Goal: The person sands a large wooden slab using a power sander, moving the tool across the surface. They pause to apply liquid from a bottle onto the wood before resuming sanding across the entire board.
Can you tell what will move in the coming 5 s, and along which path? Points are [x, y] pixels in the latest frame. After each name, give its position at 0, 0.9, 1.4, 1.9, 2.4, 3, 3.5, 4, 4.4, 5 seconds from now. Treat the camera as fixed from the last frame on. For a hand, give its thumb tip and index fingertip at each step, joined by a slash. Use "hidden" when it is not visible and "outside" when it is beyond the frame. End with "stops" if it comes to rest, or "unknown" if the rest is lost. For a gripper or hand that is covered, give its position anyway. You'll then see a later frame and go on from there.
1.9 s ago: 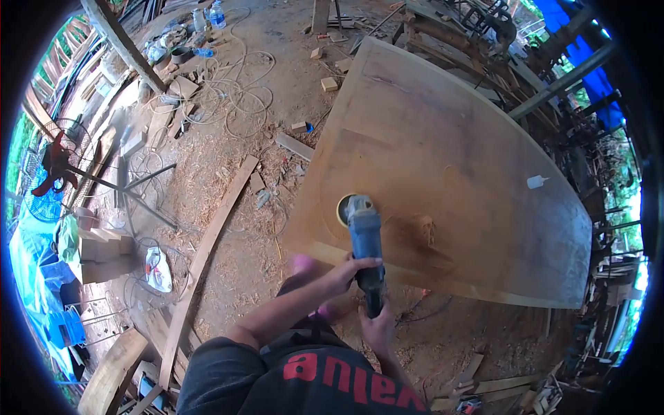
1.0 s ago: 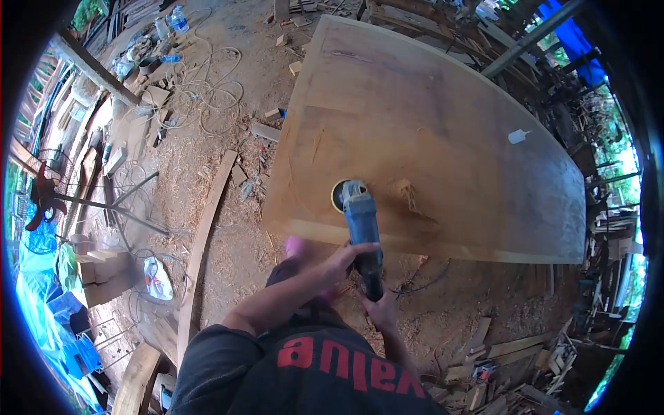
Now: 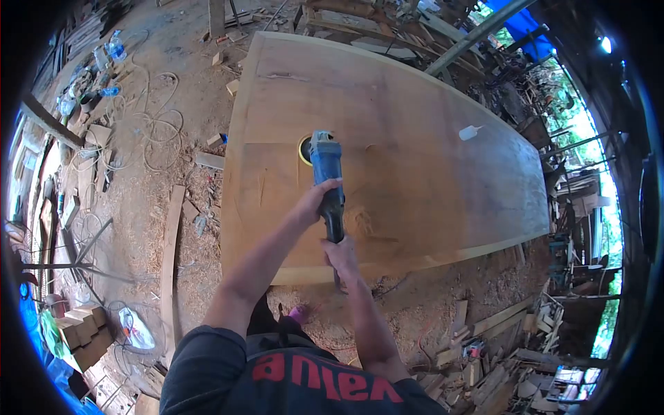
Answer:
blue power sander: [328, 176] [273, 182] [302, 190] [375, 203] [295, 181] [346, 173] [409, 229] [386, 198] [420, 244] [451, 231]
left hand: [340, 180]/[339, 187] [284, 187]/[290, 192] [314, 195]/[317, 199] [388, 206]/[383, 209] [307, 190]/[308, 194] [357, 179]/[354, 184] [425, 240]/[417, 240] [403, 207]/[399, 210] [440, 254]/[433, 254] [460, 235]/[454, 235]
right hand: [321, 241]/[326, 244] [285, 249]/[291, 244] [308, 256]/[314, 251] [356, 254]/[360, 256] [293, 249]/[299, 248] [340, 236]/[346, 236] [413, 284]/[417, 285] [397, 256]/[399, 252] [429, 295]/[430, 288] [451, 274]/[451, 270]

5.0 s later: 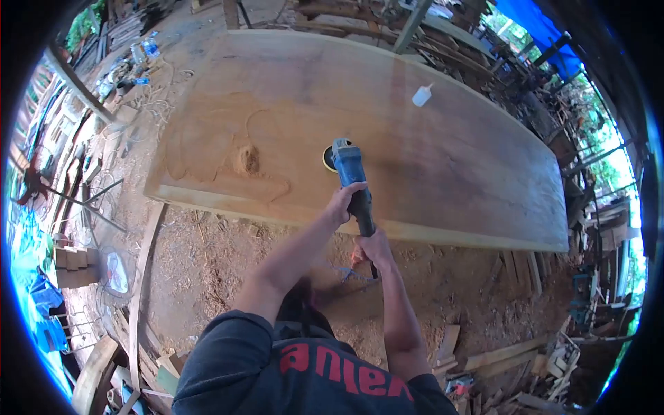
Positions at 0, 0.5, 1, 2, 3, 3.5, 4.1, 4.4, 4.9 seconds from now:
blue power sander: [353, 178] [351, 216] [370, 197] [459, 223] [480, 239] [458, 196] [428, 147] [464, 192] [481, 214]
left hand: [365, 184]/[364, 188] [369, 222]/[370, 225] [389, 196]/[387, 200] [474, 226]/[466, 228] [499, 242]/[491, 243] [474, 196]/[466, 199] [438, 147]/[431, 152] [476, 195]/[469, 197] [495, 216]/[488, 219]
right hand: [356, 239]/[360, 236] [383, 271]/[382, 261] [404, 245]/[404, 235] [470, 268]/[471, 263] [491, 279]/[490, 273] [473, 239]/[471, 233] [443, 191]/[445, 189] [477, 236]/[478, 233] [489, 255]/[490, 253]

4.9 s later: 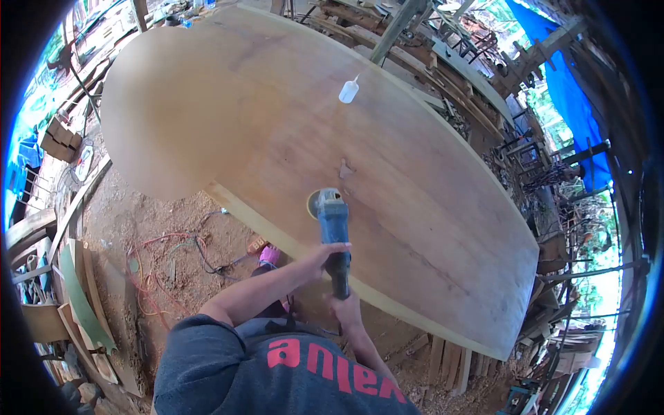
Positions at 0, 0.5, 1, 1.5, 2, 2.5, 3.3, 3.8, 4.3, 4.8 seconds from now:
blue power sander: [334, 234] [310, 125] [336, 207] [331, 244] [333, 218] [354, 140] [291, 216] [384, 165] [326, 219] [346, 225]
left hand: [349, 245]/[346, 248] [324, 127]/[320, 136] [341, 234]/[332, 237] [310, 293]/[303, 293] [304, 271]/[292, 264] [326, 182]/[315, 175] [249, 264]/[243, 252] [342, 192]/[336, 183] [276, 255]/[273, 242] [292, 251]/[287, 239]
right hand: [325, 295]/[332, 296] [301, 175]/[306, 175] [308, 253]/[314, 255] [326, 285]/[329, 281] [325, 210]/[324, 214] [349, 129]/[347, 136] [274, 216]/[270, 216] [383, 155]/[375, 159] [315, 214]/[309, 216] [339, 219]/[330, 218]

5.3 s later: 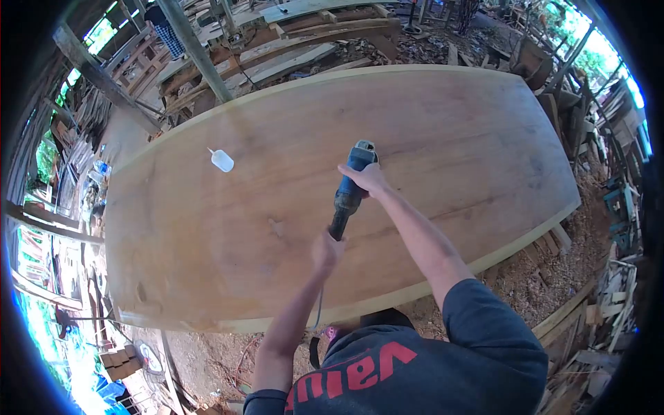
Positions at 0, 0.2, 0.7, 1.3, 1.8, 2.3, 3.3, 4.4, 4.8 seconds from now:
blue power sander: [353, 183] [336, 198] [357, 279] [355, 268] [362, 192] [388, 258] [376, 186] [437, 206] [437, 206]
left hand: [346, 238]/[334, 232] [334, 253]/[322, 246] [339, 321]/[330, 309] [335, 313]/[328, 304] [362, 248]/[350, 243] [389, 311]/[375, 304] [384, 246]/[370, 243] [459, 202]/[428, 174] [460, 172]/[442, 157]
right hand: [342, 168]/[356, 173] [326, 178]/[331, 183] [352, 253]/[357, 253] [351, 247]/[355, 248] [351, 175]/[356, 180] [377, 241]/[380, 240] [364, 178]/[367, 180] [497, 216]/[518, 191] [476, 190]/[492, 167]

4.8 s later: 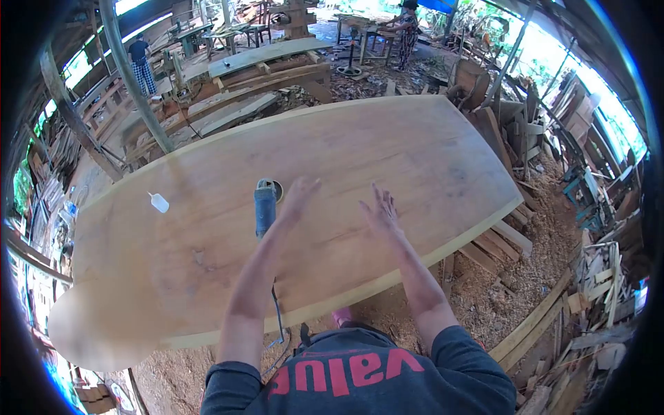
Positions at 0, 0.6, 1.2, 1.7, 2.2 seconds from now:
left hand: [324, 189]/[314, 180] [346, 168]/[321, 144] [316, 128]/[323, 144] [313, 117]/[314, 134] [309, 110]/[305, 126]
right hand: [359, 205]/[375, 181] [362, 160]/[377, 134] [359, 185]/[374, 157] [371, 176]/[387, 155] [318, 174]/[304, 132]

